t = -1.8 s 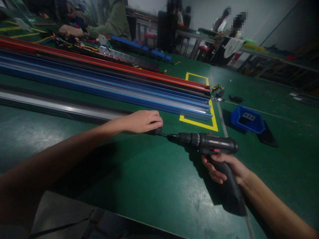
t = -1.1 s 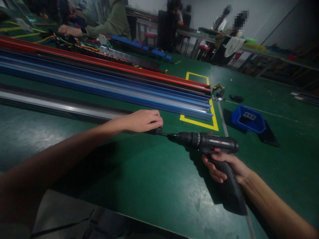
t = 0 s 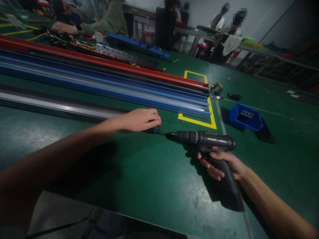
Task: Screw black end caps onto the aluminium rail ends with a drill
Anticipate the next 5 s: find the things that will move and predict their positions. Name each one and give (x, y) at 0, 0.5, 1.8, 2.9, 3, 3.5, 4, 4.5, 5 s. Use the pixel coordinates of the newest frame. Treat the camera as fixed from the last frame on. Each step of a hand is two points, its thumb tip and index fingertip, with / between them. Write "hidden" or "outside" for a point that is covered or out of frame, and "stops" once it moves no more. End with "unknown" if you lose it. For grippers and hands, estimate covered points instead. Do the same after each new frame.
left hand: (160, 123)/(159, 127) (159, 123)/(159, 126) (160, 123)/(159, 127) (160, 123)/(159, 126) (160, 123)/(159, 127) (160, 132)/(160, 127) (158, 135)/(159, 127) (159, 122)/(159, 127) (159, 122)/(159, 127)

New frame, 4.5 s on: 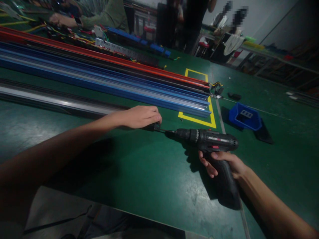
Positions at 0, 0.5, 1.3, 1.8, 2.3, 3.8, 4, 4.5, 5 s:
left hand: (160, 120)/(159, 125) (159, 119)/(159, 124) (160, 121)/(158, 125) (155, 113)/(162, 115) (135, 100)/(138, 104) (152, 117)/(149, 117) stops

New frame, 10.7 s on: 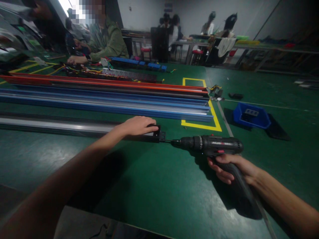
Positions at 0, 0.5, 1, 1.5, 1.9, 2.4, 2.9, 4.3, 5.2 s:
left hand: (158, 129)/(153, 130) (158, 129)/(153, 130) (158, 129)/(153, 130) (158, 129)/(152, 130) (158, 129)/(153, 130) (158, 129)/(152, 130) (158, 129)/(153, 130) (158, 126)/(156, 125) (154, 144)/(162, 133)

